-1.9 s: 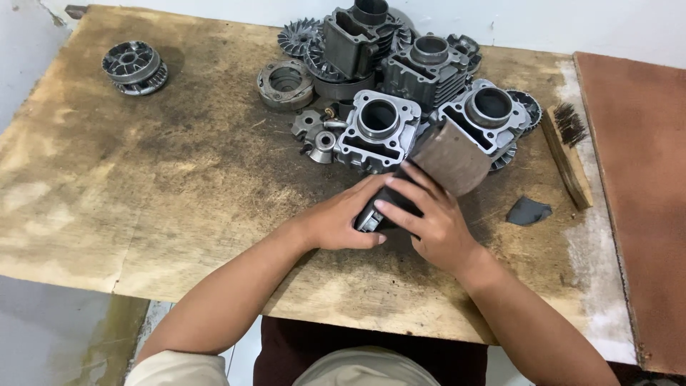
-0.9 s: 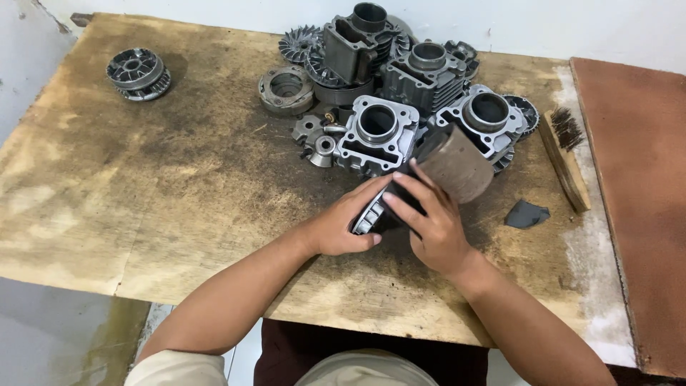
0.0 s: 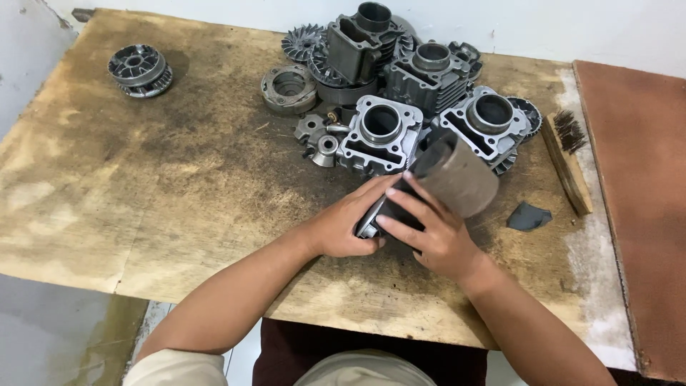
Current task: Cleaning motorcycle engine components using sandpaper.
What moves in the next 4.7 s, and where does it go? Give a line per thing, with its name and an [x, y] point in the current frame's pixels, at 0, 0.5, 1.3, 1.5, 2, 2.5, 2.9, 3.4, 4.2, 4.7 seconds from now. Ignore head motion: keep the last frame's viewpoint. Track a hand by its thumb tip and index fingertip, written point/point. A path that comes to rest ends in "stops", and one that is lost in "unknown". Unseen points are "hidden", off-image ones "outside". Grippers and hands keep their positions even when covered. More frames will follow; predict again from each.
curled roll of brown-backed sandpaper: [445, 183] [444, 188] [442, 187] [439, 191] [438, 192] [433, 200] [442, 189] [437, 195] [454, 202] [454, 202]
right hand: [402, 222]/[376, 218] [397, 232]/[371, 225] [409, 254]/[372, 226] [395, 248]/[368, 230] [402, 242]/[367, 229] [403, 261]/[368, 235] [400, 242]/[373, 224] [403, 237]/[371, 230] [404, 253]/[378, 236] [409, 258]/[381, 233]

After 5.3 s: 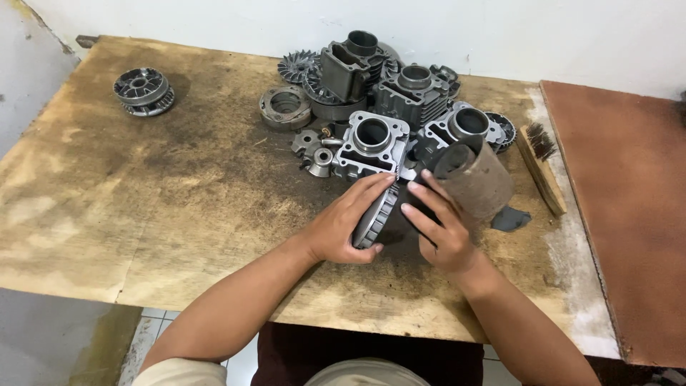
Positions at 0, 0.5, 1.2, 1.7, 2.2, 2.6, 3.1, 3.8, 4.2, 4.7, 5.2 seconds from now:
round finned metal variator pulley: [376, 217] [374, 218] [372, 220] [377, 218] [374, 223] [375, 224] [381, 225] stops
curled roll of brown-backed sandpaper: [465, 183] [445, 188] [446, 187] [466, 178] [449, 184] [453, 176] [477, 169] [448, 177] [451, 174] [443, 165] [463, 168]
left hand: [381, 247]/[393, 178] [381, 248]/[391, 179] [382, 247]/[392, 180] [380, 249]/[393, 179] [383, 249]/[396, 183] [383, 253]/[396, 183] [386, 259]/[398, 185] [387, 254]/[396, 188] [386, 254]/[395, 192] [384, 260]/[391, 202] [388, 262]/[396, 202]
right hand: [422, 216]/[399, 207] [404, 236]/[380, 222] [406, 246]/[379, 226] [421, 216]/[398, 204] [409, 237]/[384, 219] [412, 223]/[388, 211] [432, 203]/[412, 193] [410, 223]/[391, 216] [415, 214]/[393, 207] [411, 226]/[387, 219] [420, 207]/[403, 200]

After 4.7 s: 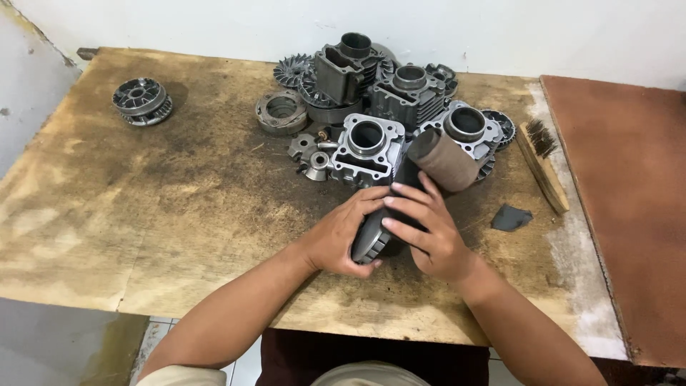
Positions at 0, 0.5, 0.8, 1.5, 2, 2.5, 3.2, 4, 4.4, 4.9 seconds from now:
round finned metal variator pulley: [372, 235] [373, 233] [371, 238] [370, 235] [371, 239] [377, 240] [373, 240] [364, 227] [366, 213] [378, 224]
curled roll of brown-backed sandpaper: [435, 167] [457, 170] [439, 179] [433, 174] [438, 169] [441, 172] [437, 176] [435, 185] [447, 166] [453, 164]
left hand: [380, 264]/[385, 205] [383, 266]/[390, 205] [384, 264]/[388, 206] [380, 261]/[386, 205] [382, 265]/[381, 215] [380, 270]/[385, 217] [382, 266]/[384, 215] [379, 256]/[381, 197] [382, 252]/[381, 176] [347, 196]/[386, 194]
right hand: [405, 230]/[381, 223] [415, 210]/[396, 203] [405, 232]/[383, 224] [405, 231]/[381, 221] [403, 223]/[378, 216] [409, 211]/[381, 202] [406, 223]/[381, 221] [394, 228]/[372, 222] [415, 205]/[391, 195] [416, 197]/[393, 180]

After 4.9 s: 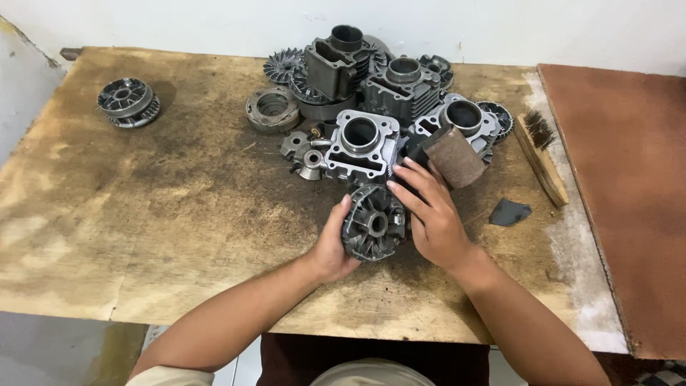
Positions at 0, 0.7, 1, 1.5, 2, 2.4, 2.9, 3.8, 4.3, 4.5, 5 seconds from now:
curled roll of brown-backed sandpaper: [447, 161] [454, 163] [455, 164] [441, 185] [449, 182] [450, 185] [437, 195] [446, 188] [443, 195] [439, 197] [443, 190]
left hand: [341, 195]/[381, 192] [388, 255]/[386, 182] [383, 253]/[386, 183] [382, 251]/[388, 185] [381, 247]/[385, 183] [379, 248]/[384, 181] [377, 250]/[380, 181] [382, 252]/[385, 187] [378, 251]/[383, 186] [378, 249]/[380, 181] [379, 245]/[379, 179]
right hand: [411, 195]/[387, 179] [414, 197]/[387, 185] [410, 205]/[384, 197] [394, 242]/[369, 238] [401, 240]/[376, 225] [397, 247]/[372, 232] [400, 257]/[369, 233] [405, 261]/[374, 239] [402, 256]/[370, 237] [396, 255]/[369, 242] [400, 251]/[374, 229]

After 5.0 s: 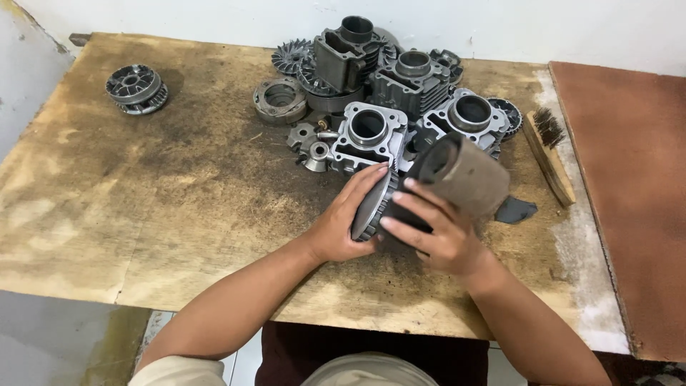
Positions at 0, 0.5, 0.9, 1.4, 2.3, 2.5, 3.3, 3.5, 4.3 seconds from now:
round finned metal variator pulley: [374, 207] [373, 207] [373, 212] [377, 211] [377, 219] [377, 218] [375, 214] [381, 218] [367, 221]
curled roll of brown-backed sandpaper: [453, 182] [452, 177] [448, 190] [458, 170] [455, 162] [452, 164] [438, 180] [445, 179] [433, 177]
left hand: [386, 237]/[388, 170] [387, 238]/[385, 170] [389, 247]/[390, 176] [390, 243]/[391, 171] [389, 251]/[394, 180] [391, 249]/[396, 179] [384, 255]/[388, 179] [395, 261]/[394, 179] [389, 250]/[393, 176]
right hand: [408, 243]/[382, 220] [407, 244]/[381, 225] [404, 255]/[378, 236] [417, 229]/[391, 215] [417, 217]/[394, 211] [413, 224]/[392, 215] [387, 213]/[401, 171] [390, 214]/[404, 177] [398, 244]/[374, 230]

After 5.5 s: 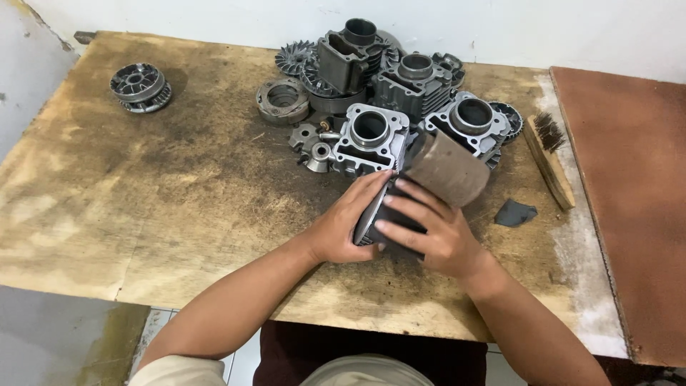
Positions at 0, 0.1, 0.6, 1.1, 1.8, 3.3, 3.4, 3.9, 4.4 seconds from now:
curled roll of brown-backed sandpaper: [438, 179] [428, 191] [442, 173] [434, 177] [477, 161] [451, 169] [445, 171] [475, 159] [460, 168]
left hand: [390, 247]/[394, 175] [390, 249]/[391, 176] [389, 248]/[394, 178] [388, 251]/[394, 180] [387, 259]/[396, 182] stops
right hand: [398, 248]/[376, 225] [397, 256]/[368, 238] [403, 234]/[381, 219] [406, 248]/[378, 233] [428, 207]/[407, 196] [408, 226]/[386, 217] [410, 229]/[386, 217] [425, 199]/[404, 187] [415, 217]/[394, 214]

